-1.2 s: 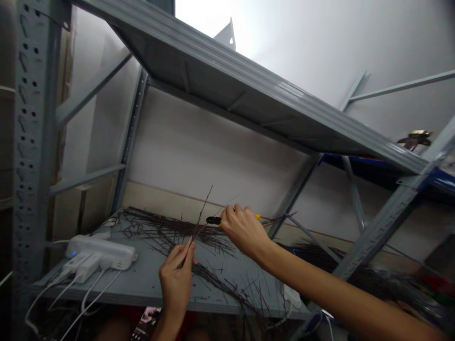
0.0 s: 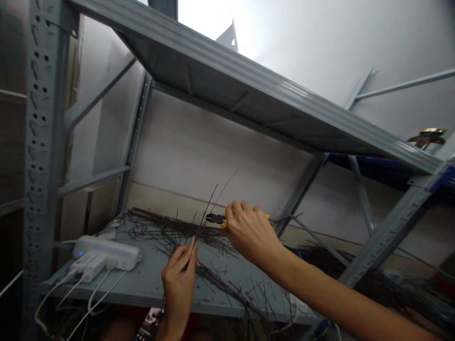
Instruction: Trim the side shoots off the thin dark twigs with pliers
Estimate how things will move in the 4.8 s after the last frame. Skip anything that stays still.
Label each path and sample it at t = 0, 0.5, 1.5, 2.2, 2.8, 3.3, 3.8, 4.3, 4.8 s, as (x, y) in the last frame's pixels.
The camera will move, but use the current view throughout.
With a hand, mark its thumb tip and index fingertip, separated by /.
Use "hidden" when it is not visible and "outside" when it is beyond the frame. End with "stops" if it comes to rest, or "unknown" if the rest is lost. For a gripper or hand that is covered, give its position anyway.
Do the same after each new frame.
yellow-handled cutting pliers: (224, 221) (223, 225) (228, 216) (225, 217) (224, 218) (223, 217) (227, 217) (228, 219) (216, 215)
small bunch of thin dark twigs: (195, 241) (190, 242) (193, 241) (194, 243) (195, 245) (199, 247) (200, 249) (200, 247) (200, 245)
left hand: (197, 251)/(198, 239) (192, 254)/(191, 240) (195, 253)/(197, 243) (197, 256)/(199, 246) (199, 257)/(202, 250) (205, 260)/(208, 252) (205, 257)/(208, 255) unknown
right hand: (227, 225)/(231, 219) (228, 234)/(232, 228) (221, 229)/(237, 220) (216, 232)/(232, 224) (213, 234)/(226, 226) (214, 232)/(221, 221) (219, 232)/(224, 218) (220, 224)/(234, 227) (221, 221)/(219, 222)

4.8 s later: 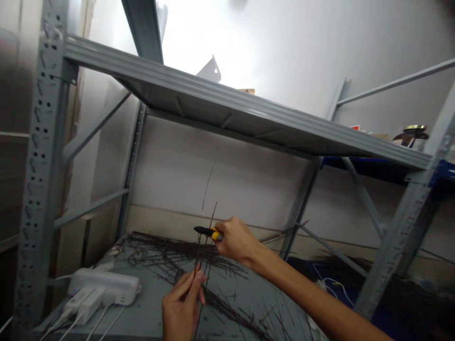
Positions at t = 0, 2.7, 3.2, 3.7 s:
yellow-handled cutting pliers: (214, 235) hidden hidden outside
bunch of long dark budded twigs: (220, 305) (222, 304) (229, 230) (225, 242)
left hand: (204, 277)/(204, 270) (230, 315)/(231, 305) (237, 234)/(240, 235) (226, 277)/(227, 297)

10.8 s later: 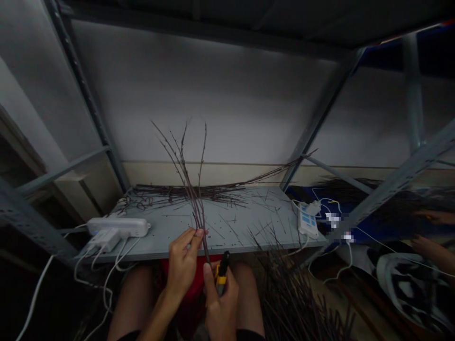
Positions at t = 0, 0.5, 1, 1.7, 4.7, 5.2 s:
yellow-handled cutting pliers: (222, 277) (224, 286) (227, 296) (220, 236) (259, 184) (252, 181)
bunch of long dark budded twigs: (200, 223) (204, 224) (206, 224) (196, 246) hidden hidden
left hand: (201, 232)/(202, 247) (33, 158)/(62, 151) (214, 224)/(218, 221) (197, 254)/(198, 251) unknown

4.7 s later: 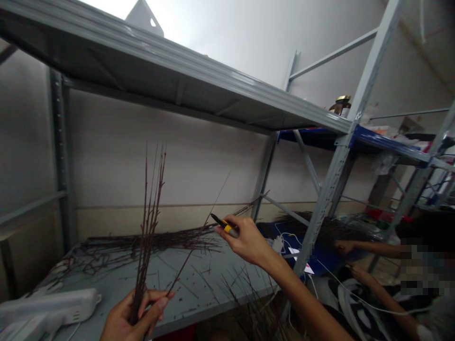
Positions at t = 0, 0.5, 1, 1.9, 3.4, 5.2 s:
yellow-handled cutting pliers: (227, 227) (222, 224) (215, 224) outside (209, 273) (230, 188)
bunch of long dark budded twigs: hidden hidden (133, 294) (130, 294) (158, 265) (162, 267)
right hand: (219, 229)/(223, 233) (213, 226)/(218, 229) (207, 225)/(215, 233) outside (198, 273)/(200, 277) (222, 193)/(230, 198)

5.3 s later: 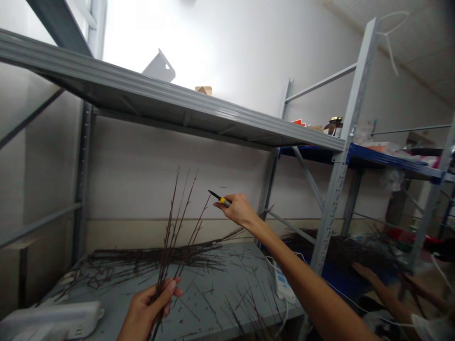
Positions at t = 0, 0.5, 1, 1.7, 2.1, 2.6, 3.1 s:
yellow-handled cutting pliers: (222, 200) (183, 306) (198, 327) (204, 336) (205, 340) (211, 340) outside
bunch of long dark budded twigs: (163, 279) (151, 297) (180, 317) (180, 337) (180, 339) stops
left hand: (176, 282)/(178, 291) (160, 252)/(166, 247) (182, 313)/(180, 305) (174, 315)/(169, 316) (180, 325)/(175, 318) (182, 331)/(181, 331) (188, 338)/(187, 337)
right hand: (215, 204)/(224, 209) (169, 317)/(170, 318) (173, 340)/(183, 333) outside/(191, 338) outside outside outside

